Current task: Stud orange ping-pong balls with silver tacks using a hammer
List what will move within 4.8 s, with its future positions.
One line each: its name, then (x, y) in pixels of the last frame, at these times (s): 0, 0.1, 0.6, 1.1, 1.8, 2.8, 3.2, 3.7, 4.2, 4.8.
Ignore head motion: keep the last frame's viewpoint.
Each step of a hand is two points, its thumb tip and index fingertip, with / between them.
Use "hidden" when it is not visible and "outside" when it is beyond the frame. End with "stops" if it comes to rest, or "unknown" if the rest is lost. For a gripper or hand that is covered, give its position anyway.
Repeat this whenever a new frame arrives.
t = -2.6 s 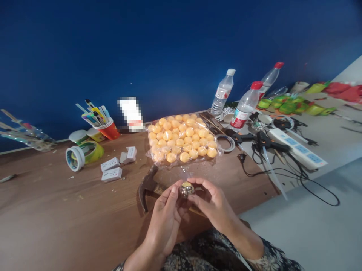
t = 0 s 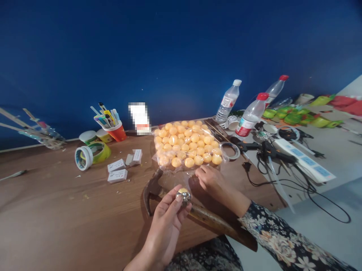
orange ping-pong ball studded with silver tacks: (183, 196) (183, 197) (187, 197) (191, 197) (192, 198) (186, 190) (188, 190) (193, 197) stops
left hand: (181, 195)/(181, 187) (182, 195)/(181, 187) (185, 197)/(184, 187) (189, 197)/(187, 188) (190, 198)/(189, 189) (179, 186)/(189, 189) (182, 187)/(189, 189) (190, 193)/(190, 192) (194, 198)/(190, 187) (195, 198)/(190, 186)
right hand: (202, 176)/(199, 179) (202, 177)/(199, 180) (199, 184)/(196, 184) (201, 189)/(198, 193) (200, 194)/(197, 197) (205, 189)/(204, 188) (206, 189)/(206, 187) (203, 192)/(204, 192) (203, 193)/(203, 193) (205, 195)/(204, 198)

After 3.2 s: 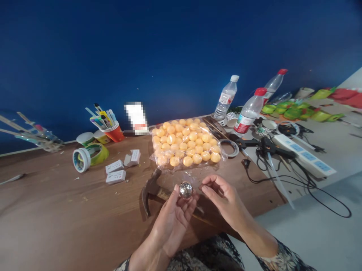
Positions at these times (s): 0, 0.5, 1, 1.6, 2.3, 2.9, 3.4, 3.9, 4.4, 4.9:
orange ping-pong ball studded with silver tacks: (186, 190) (191, 196) (192, 196) (193, 195) (194, 197) (195, 198) (195, 200) (194, 199) (192, 193) (195, 196)
left hand: (180, 187)/(187, 188) (187, 193)/(188, 192) (191, 198)/(188, 187) (193, 197)/(188, 186) (194, 199)/(189, 188) (195, 199)/(189, 188) (196, 200)/(192, 189) (197, 200)/(192, 189) (190, 194)/(188, 184) (194, 200)/(190, 185)
right hand: (203, 188)/(204, 187) (200, 192)/(202, 191) (201, 193)/(201, 193) (202, 195)/(201, 198) (202, 194)/(203, 198) (202, 195)/(203, 199) (206, 197)/(201, 202) (207, 199)/(198, 200) (204, 204)/(195, 187) (202, 199)/(205, 195)

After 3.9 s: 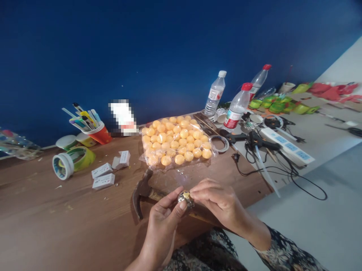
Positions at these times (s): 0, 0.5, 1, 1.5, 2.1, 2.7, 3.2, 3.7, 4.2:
orange ping-pong ball studded with silver tacks: (185, 199) (183, 194) (186, 196) (185, 196) (185, 197) (186, 193) (185, 191) (187, 189) (197, 171)
left hand: (187, 200)/(183, 188) (181, 194)/(180, 184) (185, 200)/(181, 185) (183, 197)/(181, 185) (175, 194)/(179, 186) (181, 196)/(178, 190) (181, 193)/(180, 184) (181, 189)/(185, 179) (183, 192)/(186, 185)
right hand: (198, 198)/(189, 200) (195, 203)/(185, 187) (193, 199)/(196, 194) (190, 203)/(190, 191) (190, 202)/(188, 191) (184, 202)/(182, 184) (186, 197)/(182, 177) (188, 199)/(186, 177) (200, 175)/(192, 161)

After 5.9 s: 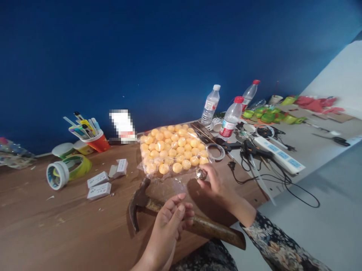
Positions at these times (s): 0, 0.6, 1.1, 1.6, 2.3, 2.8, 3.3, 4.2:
orange ping-pong ball studded with silver tacks: (201, 174) (200, 176) (201, 175) (189, 201) (181, 200) (181, 200) (160, 201) (170, 202)
left hand: (185, 204)/(183, 197) (186, 204)/(184, 198) (187, 204)/(184, 197) (193, 205)/(188, 187) (183, 204)/(179, 188) (181, 206)/(177, 189) (155, 203)/(155, 190) (165, 203)/(167, 191)
right hand: (201, 180)/(195, 169) (198, 181)/(195, 173) (205, 170)/(201, 171) (194, 190)/(189, 198) (188, 194)/(184, 195) (187, 198)/(185, 194) (182, 181)/(179, 185) (184, 182)/(183, 181)

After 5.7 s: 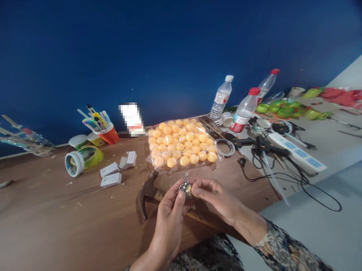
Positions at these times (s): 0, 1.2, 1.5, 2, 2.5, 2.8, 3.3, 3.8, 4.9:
orange ping-pong ball studded with silver tacks: (186, 190) (187, 192) (188, 192) (188, 192) (188, 192) (185, 190) (186, 192) (186, 192) (178, 183)
left hand: (184, 190)/(185, 180) (184, 193)/(184, 181) (185, 194)/(184, 181) (186, 196)/(184, 182) (187, 197)/(185, 182) (181, 194)/(180, 180) (185, 196)/(182, 184) (185, 194)/(183, 182) (157, 211)/(160, 195)
right hand: (193, 191)/(196, 194) (194, 194)/(199, 197) (194, 195)/(200, 198) (196, 195)/(201, 194) (193, 196)/(200, 194) (193, 191)/(193, 187) (193, 194)/(192, 186) (190, 194)/(190, 188) (179, 189)/(179, 177)

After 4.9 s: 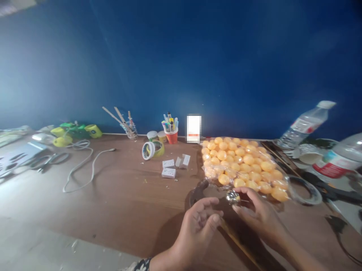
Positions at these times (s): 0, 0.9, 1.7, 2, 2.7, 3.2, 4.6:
orange ping-pong ball studded with silver tacks: (233, 198) (229, 188) (233, 188) (229, 186) (226, 178) (225, 183) (227, 182)
left hand: (218, 214)/(218, 201) (174, 165)/(173, 159) (174, 168)/(174, 162) (173, 169)/(173, 162) (233, 181)/(226, 173) (229, 188)/(229, 180) (224, 175)/(226, 173)
right hand: (235, 205)/(234, 193) (230, 198)/(233, 185) (242, 195)/(242, 192) (231, 194)/(235, 186) (231, 184)/(230, 176) (229, 190)/(225, 175) (228, 188)/(227, 173)

